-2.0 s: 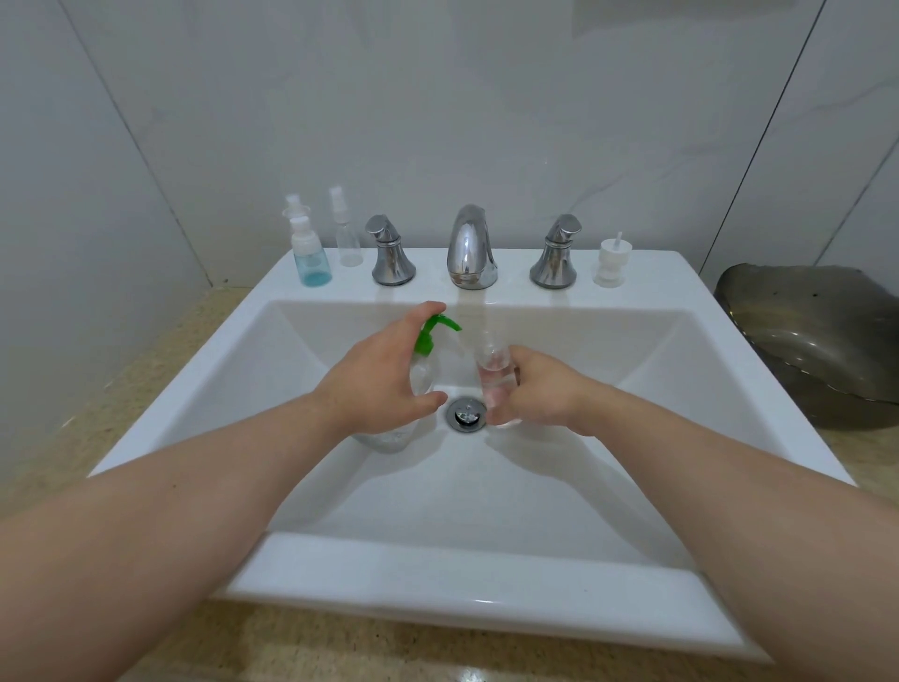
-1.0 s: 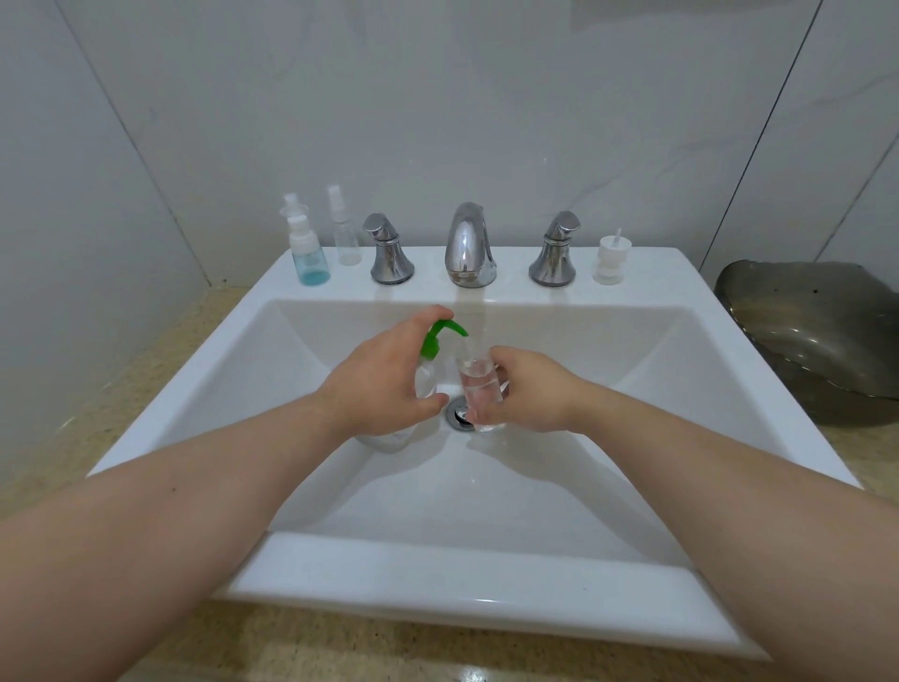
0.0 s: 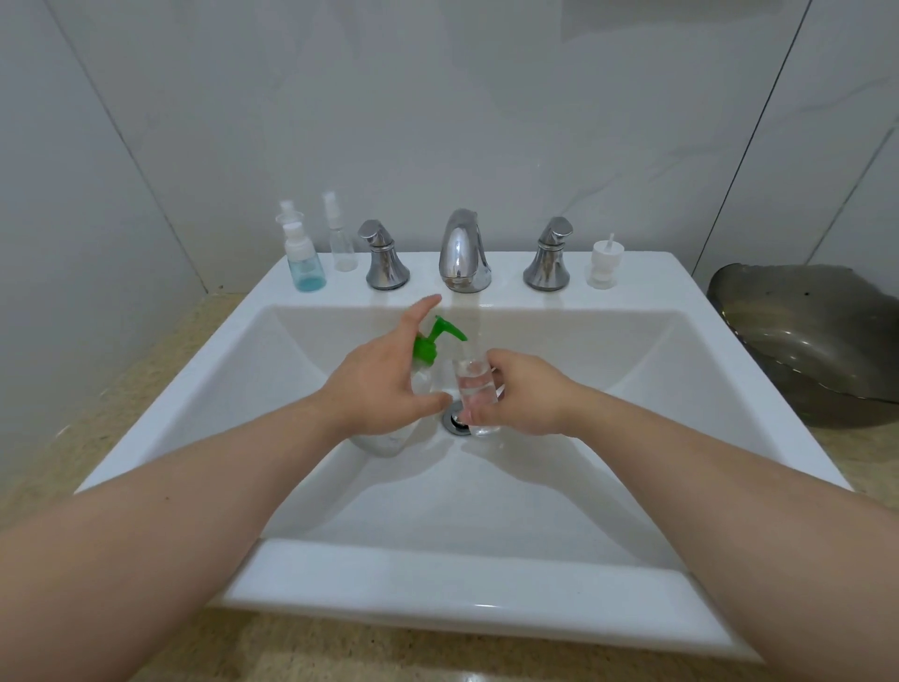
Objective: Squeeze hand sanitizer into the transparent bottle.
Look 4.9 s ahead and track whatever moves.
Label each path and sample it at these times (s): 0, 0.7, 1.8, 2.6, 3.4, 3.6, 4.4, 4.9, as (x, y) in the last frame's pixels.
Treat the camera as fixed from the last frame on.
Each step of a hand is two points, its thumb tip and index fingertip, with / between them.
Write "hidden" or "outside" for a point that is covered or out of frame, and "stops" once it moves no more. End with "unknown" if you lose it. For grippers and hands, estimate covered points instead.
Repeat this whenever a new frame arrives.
left hand: (450, 391)/(437, 300) (477, 320)/(445, 380) (442, 304)/(434, 366) (435, 314)/(435, 369) (439, 311)/(437, 372) (437, 316)/(437, 370) (443, 312)/(437, 373) (447, 304)/(435, 373)

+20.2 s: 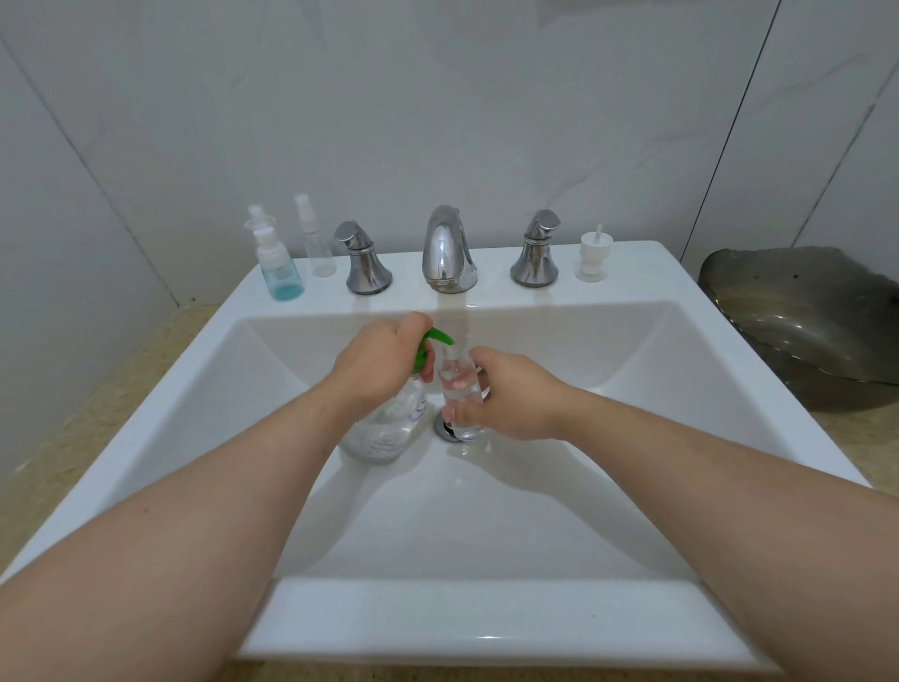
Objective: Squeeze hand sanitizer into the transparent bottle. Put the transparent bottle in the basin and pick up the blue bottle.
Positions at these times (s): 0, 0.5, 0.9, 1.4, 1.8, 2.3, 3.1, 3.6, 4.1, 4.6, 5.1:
small transparent bottle: (461, 391) (461, 389) (460, 390) (460, 390) (461, 391) (476, 381) (565, 360) (611, 357) (608, 352) (607, 362) (602, 361)
hand sanitizer bottle with green pump: (388, 416) (390, 416) (388, 417) (388, 416) (389, 416) (396, 412) (400, 397) stops
white spray cap with clear cover: (596, 255) (596, 255) (596, 255) (596, 255) (596, 255) (596, 255) (596, 255) (630, 205) (682, 130) (586, 238) (586, 266)
left hand: (425, 315)/(426, 375) (429, 308)/(427, 374) (424, 310)/(426, 373) (423, 316)/(426, 377) (420, 317)/(425, 375) (415, 311)/(422, 359) (440, 191)/(435, 210) (613, 255)/(639, 202) (700, 137)/(706, 103) (610, 244)/(632, 193) (620, 279)/(601, 241)
right hand: (442, 409)/(455, 380) (442, 410)/(455, 379) (442, 410)/(457, 381) (442, 411)/(455, 378) (441, 411)/(456, 380) (455, 400)/(474, 373) (543, 377)/(563, 350) (582, 369)/(602, 347) (581, 366)/(609, 336) (578, 378)/(606, 357) (573, 375)/(598, 352)

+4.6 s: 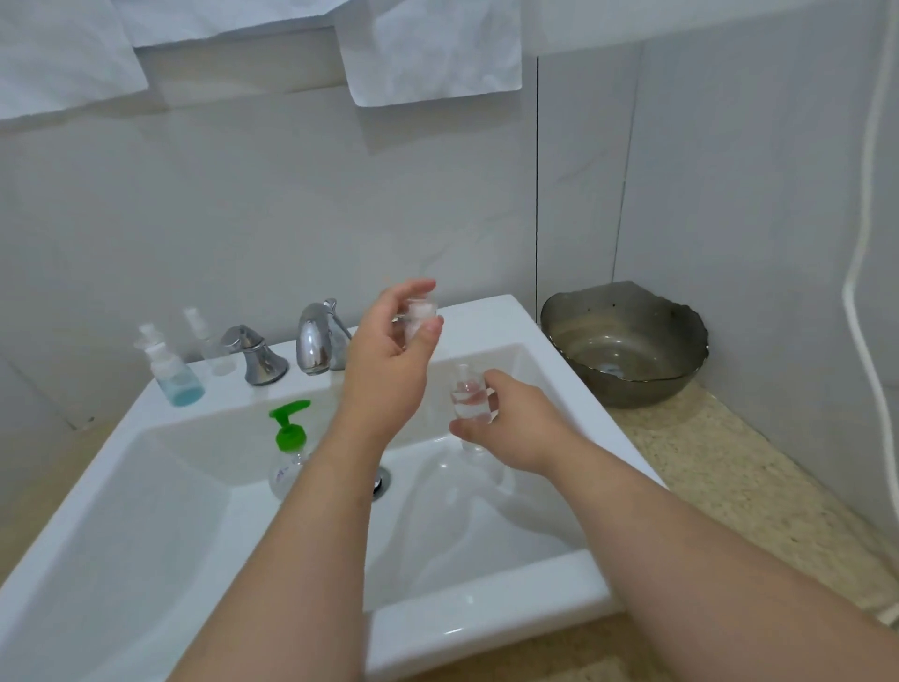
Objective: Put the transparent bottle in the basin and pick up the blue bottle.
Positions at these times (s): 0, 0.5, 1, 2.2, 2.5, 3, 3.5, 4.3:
white spray cap with clear cover: (419, 316) (429, 334) (432, 338) (432, 347) (433, 347) (436, 339) stops
left hand: (434, 319)/(437, 283) (453, 341)/(432, 316) (456, 342)/(435, 318) (457, 361)/(440, 327) (456, 360)/(441, 325) (461, 339)/(423, 309) (454, 354)/(427, 321) (463, 358)/(424, 305)
right hand: (448, 422)/(472, 400) (443, 421)/(465, 397) (440, 421)/(460, 394) (436, 419)/(460, 395) (436, 417)/(460, 392) (435, 411)/(459, 388) stops

